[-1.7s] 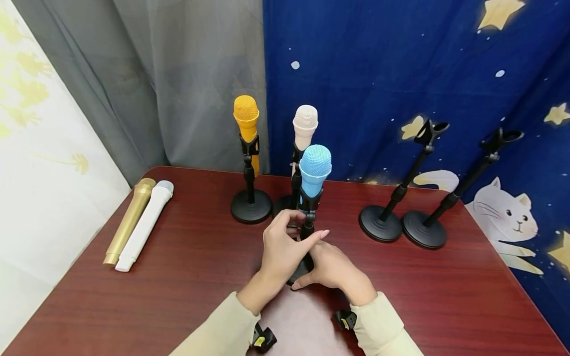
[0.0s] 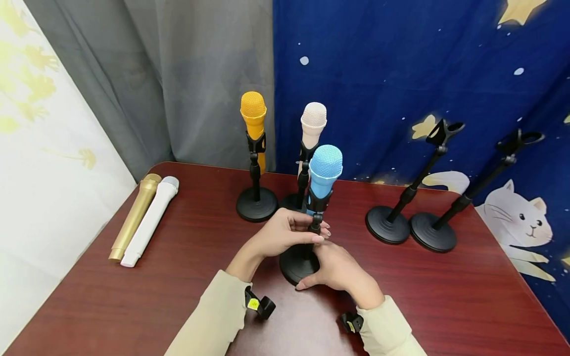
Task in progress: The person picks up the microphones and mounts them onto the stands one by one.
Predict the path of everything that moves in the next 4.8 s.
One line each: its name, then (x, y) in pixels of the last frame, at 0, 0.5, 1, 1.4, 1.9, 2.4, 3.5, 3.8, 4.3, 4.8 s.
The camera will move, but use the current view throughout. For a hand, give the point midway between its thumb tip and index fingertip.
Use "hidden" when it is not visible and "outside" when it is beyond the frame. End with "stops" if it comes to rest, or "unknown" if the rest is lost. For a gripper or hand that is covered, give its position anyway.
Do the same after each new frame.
left hand: (319, 234) (324, 233) (319, 228) (316, 227) (314, 228) (320, 227) (318, 228) (318, 230) (316, 233) (298, 266)

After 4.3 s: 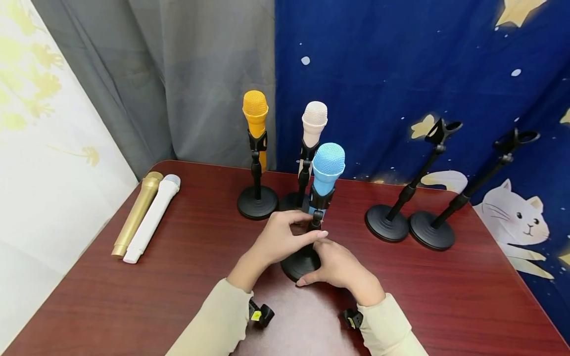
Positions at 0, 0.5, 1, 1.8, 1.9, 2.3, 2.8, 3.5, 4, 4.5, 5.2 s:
blue microphone: (323, 183) (323, 182) (339, 190) (364, 171) (364, 168) (366, 155) (364, 144) stops
black microphone stand: (314, 227) (313, 231) (326, 238) (351, 217) (351, 213) (352, 199) (352, 186) stops
left hand: (317, 230) (298, 263) (310, 271) (330, 254) (331, 250) (332, 238) (333, 226) (314, 232) (230, 211) (158, 202) (158, 212)
right hand: (297, 263) (297, 264) (311, 272) (334, 254) (334, 251) (337, 239) (337, 227) (343, 215) (377, 206) (414, 187) (414, 178)

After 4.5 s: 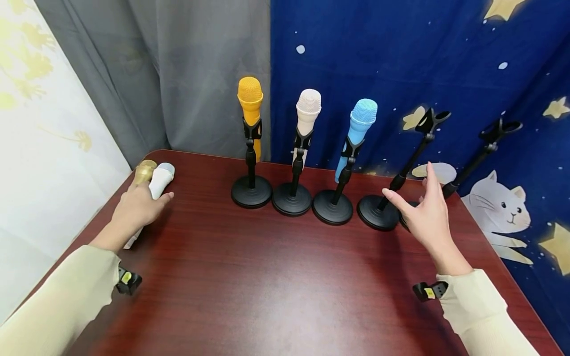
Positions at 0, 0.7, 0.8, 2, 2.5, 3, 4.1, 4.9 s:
white microphone: (148, 203) (154, 204) (156, 204) (162, 182) (179, 170) (205, 164) (250, 155) (306, 127)
black microphone stand: (398, 182) (398, 182) (398, 182) (397, 186) (397, 191) (393, 198) (368, 214) (332, 216)
left hand: (152, 190) (152, 200) (153, 198) (158, 183) (174, 167) (202, 161) (246, 152) (306, 122)
right hand: (404, 176) (404, 168) (404, 168) (391, 176) (388, 183) (384, 192) (356, 211) (318, 214)

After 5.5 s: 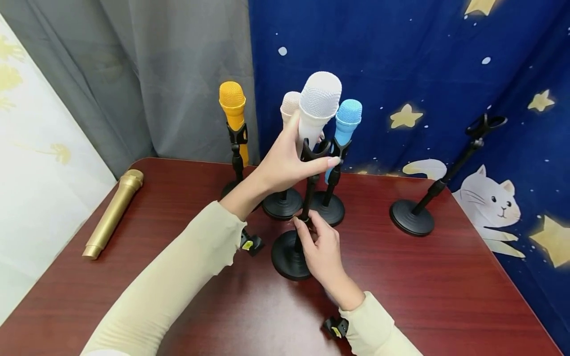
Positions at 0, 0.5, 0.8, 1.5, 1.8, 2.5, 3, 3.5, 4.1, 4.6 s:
white microphone: (310, 135) (316, 141) stops
left hand: (325, 134) (329, 142) (329, 148) (327, 154) (326, 147) (285, 204) (305, 225) stops
right hand: (289, 219) (289, 219) (289, 218) (289, 219) (288, 219) (286, 260) (285, 256) (286, 256) (287, 256) (288, 263)

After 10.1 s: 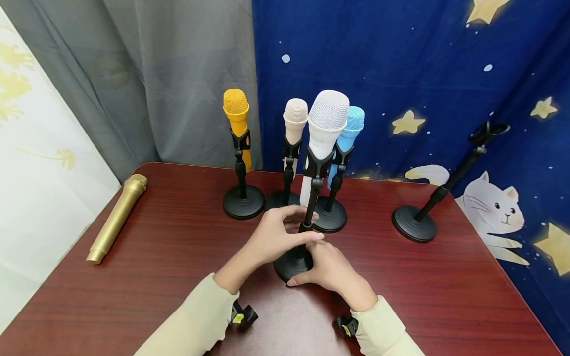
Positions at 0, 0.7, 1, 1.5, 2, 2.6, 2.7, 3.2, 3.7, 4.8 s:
white microphone: (322, 149) (320, 149) (321, 150) (320, 150) (320, 149) (322, 153) (320, 158) (314, 177) (313, 185) (313, 185)
left hand: (313, 225) (310, 231) (313, 229) (311, 225) (310, 196) (320, 188) (320, 193) (314, 208) (312, 215) (307, 226)

